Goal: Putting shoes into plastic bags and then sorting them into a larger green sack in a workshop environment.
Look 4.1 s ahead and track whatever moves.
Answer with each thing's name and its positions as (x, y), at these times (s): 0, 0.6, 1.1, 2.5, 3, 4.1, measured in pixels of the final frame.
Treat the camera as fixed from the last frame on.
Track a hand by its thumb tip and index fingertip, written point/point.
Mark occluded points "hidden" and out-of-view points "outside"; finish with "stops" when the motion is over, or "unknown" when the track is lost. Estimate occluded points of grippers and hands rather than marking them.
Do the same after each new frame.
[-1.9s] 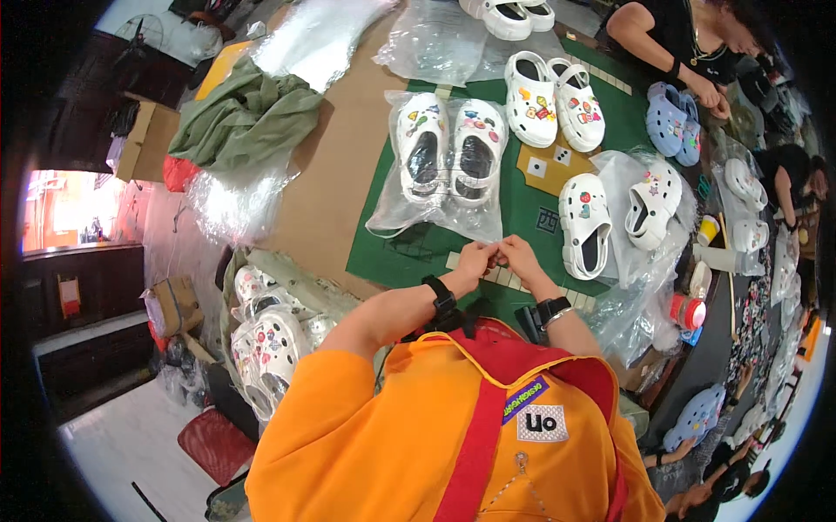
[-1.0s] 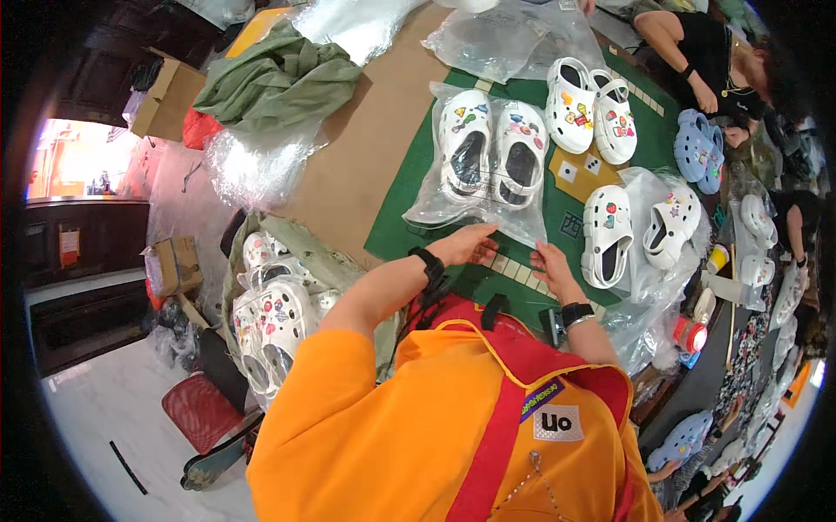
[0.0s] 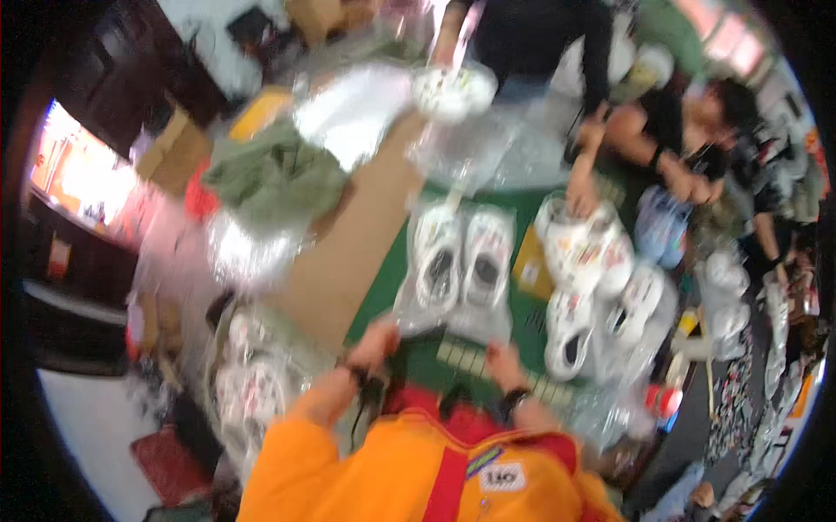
pair of white clogs in a clear plastic bag: (460, 265) (459, 266) (457, 271) (464, 280) (459, 295) (464, 367)
left hand: (397, 327)/(397, 340) (469, 325)/(465, 335) (456, 332)/(453, 342) (419, 317)/(417, 331) (440, 346)/(448, 353) (415, 387)/(419, 379)
right hand: (489, 350)/(487, 351) (491, 340)/(493, 339) (488, 343)/(490, 341) (489, 355)/(493, 352) (481, 374)/(485, 368) (483, 499)/(498, 498)

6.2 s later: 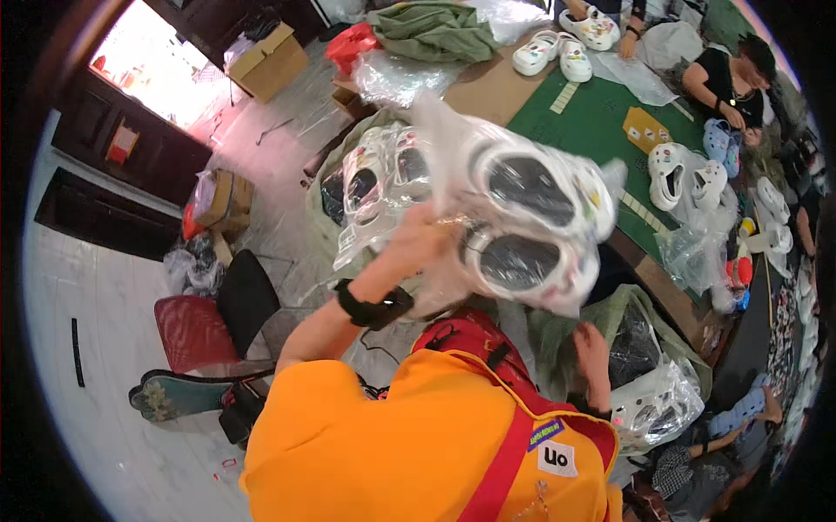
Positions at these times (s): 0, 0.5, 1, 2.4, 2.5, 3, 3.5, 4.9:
pair of white clogs in a clear plastic bag: (516, 215) (329, 172) (386, 202) (450, 224) (452, 224) (463, 222) (451, 228) (451, 228)
large green woven sack: (372, 196) (449, 218) (436, 214) (426, 218) (425, 217) (408, 210) (420, 214) (418, 211)
left hand: (464, 217)/(470, 226) (279, 223)/(276, 198) (332, 244)/(331, 231) (470, 278)/(490, 259) (465, 284)/(486, 271) (478, 283)/(496, 266) (333, 198)/(331, 196) (281, 217)/(280, 208)
right hand: (577, 334)/(581, 325) (492, 232)/(538, 224) (514, 283)/(505, 271) (536, 246)/(528, 238) (536, 256)/(528, 245) (515, 238)/(507, 232) (514, 220)/(510, 212) (518, 178)/(512, 174)

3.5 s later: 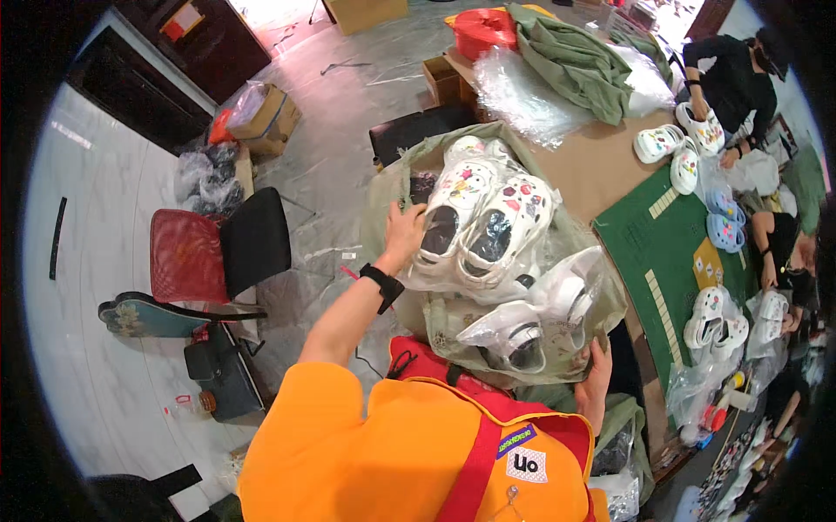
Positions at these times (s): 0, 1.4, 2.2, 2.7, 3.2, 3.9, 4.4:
large green woven sack: (486, 254) (463, 231) (460, 157) (470, 145) (451, 117) (437, 167) (487, 236)
left hand: (422, 215)/(419, 209) (349, 205)/(349, 190) (476, 128)/(471, 132) (494, 133)/(494, 135) (459, 159)/(470, 164) (410, 223)/(409, 188) (410, 246)/(397, 210)
right hand: (597, 342)/(594, 329) (616, 302)/(609, 289) (587, 314)/(580, 312) (573, 320)/(571, 315) (590, 332)/(585, 327) (593, 310)/(591, 305) (619, 353)/(613, 338)

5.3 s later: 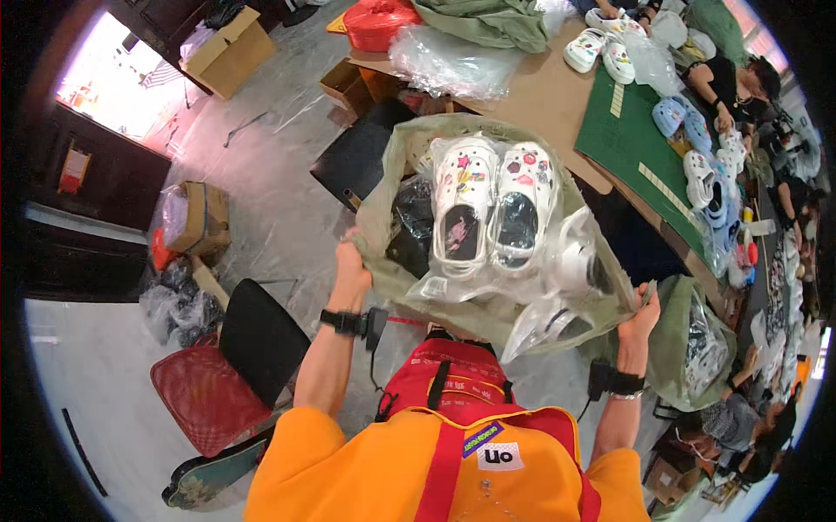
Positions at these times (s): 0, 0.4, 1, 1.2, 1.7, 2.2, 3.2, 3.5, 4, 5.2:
pair of white clogs in a clear plastic bag: (564, 284) (559, 356) (552, 377) (562, 369) (513, 357) (495, 357) (549, 504) (550, 497) (552, 497) (557, 429)
large green woven sack: (490, 238) (497, 307) (513, 342) (496, 318) (492, 297) (526, 310) (605, 468) (594, 444) (586, 439) (614, 440)
left hand: (361, 230)/(361, 233) (349, 325)/(348, 333) (349, 329)/(340, 289) (342, 331)/(319, 281) (346, 290)/(347, 286) (392, 270)/(396, 264) (536, 472)/(538, 460) (518, 461)/(511, 451) (482, 417)/(486, 403) (614, 365)/(606, 368)
right hand: (653, 285)/(644, 291) (715, 332)/(705, 345) (647, 389)/(675, 355) (611, 392)/(650, 350) (569, 374)/(573, 364) (607, 369)/(602, 359) outside/(575, 516) outside/(587, 516) (628, 506)/(633, 504) (620, 465)/(617, 462)

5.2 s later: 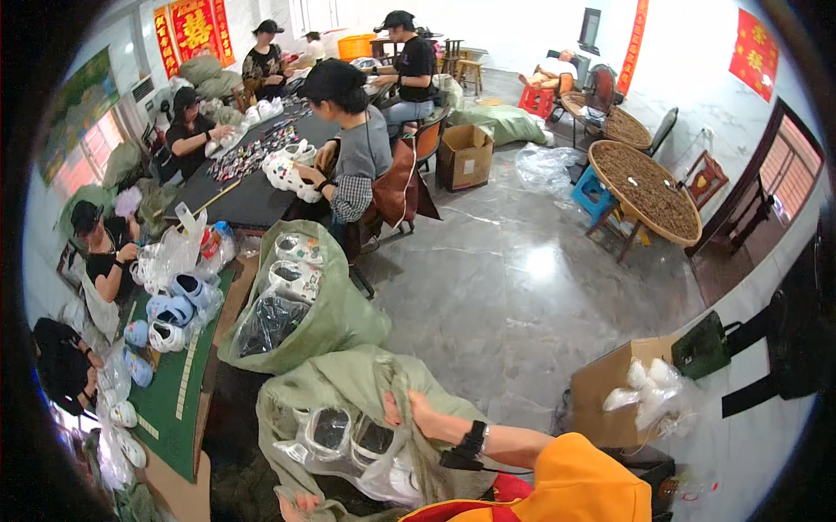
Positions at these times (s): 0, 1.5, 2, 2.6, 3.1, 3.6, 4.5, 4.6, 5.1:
pair of white clogs in a clear plastic bag: (392, 480) (638, 393) (578, 360) (594, 350) (665, 338) (644, 314) hidden hidden hidden
large green woven sack: (366, 431) (605, 371) (537, 312) (575, 304) (654, 310) (646, 294) (587, 265) (585, 268) (539, 288)
left hand: (285, 498)/(297, 491) (433, 499)/(453, 512) (435, 342)/(405, 302) (490, 351)/(488, 354) (589, 355)/(577, 356) (596, 258)/(594, 263) (554, 271)/(553, 245) (543, 278)/(538, 253) (461, 372)/(461, 363)
right hand: (397, 392)/(391, 404) (658, 309)/(648, 312) (640, 316)/(633, 326) (667, 310)/(664, 321) (712, 342)/(710, 350) (707, 346)/(698, 346) (598, 215)/(599, 215) (592, 217)/(593, 216) (466, 265)/(458, 254)

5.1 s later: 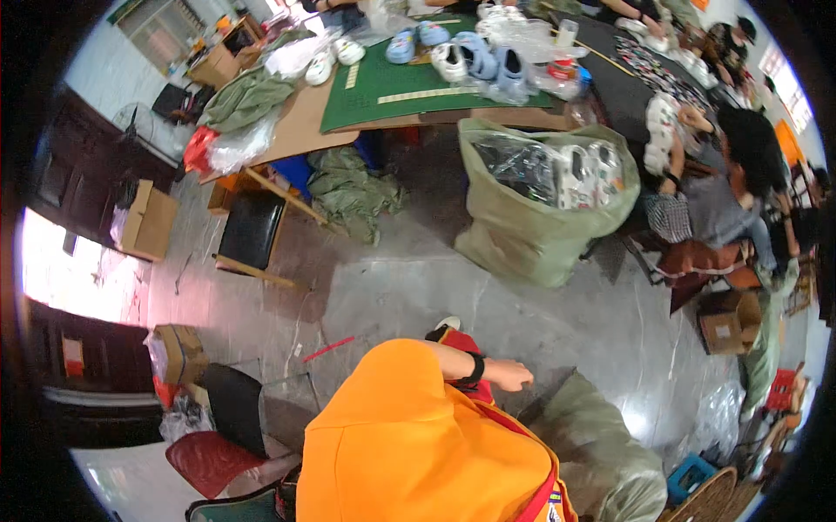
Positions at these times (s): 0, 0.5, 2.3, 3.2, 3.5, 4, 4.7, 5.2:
large green woven sack: (598, 457) (587, 473) (613, 521) (613, 491) (616, 489) (611, 492) (597, 469) (597, 469)
left hand: (517, 385)/(527, 383) (404, 263)/(409, 263) (707, 498)/(703, 496) (566, 517)/(587, 502) outside/(594, 506) (564, 521)/(593, 512) (493, 441)/(495, 433) (350, 376)/(354, 372)
right hand: (631, 374)/(643, 364) outside outside unknown

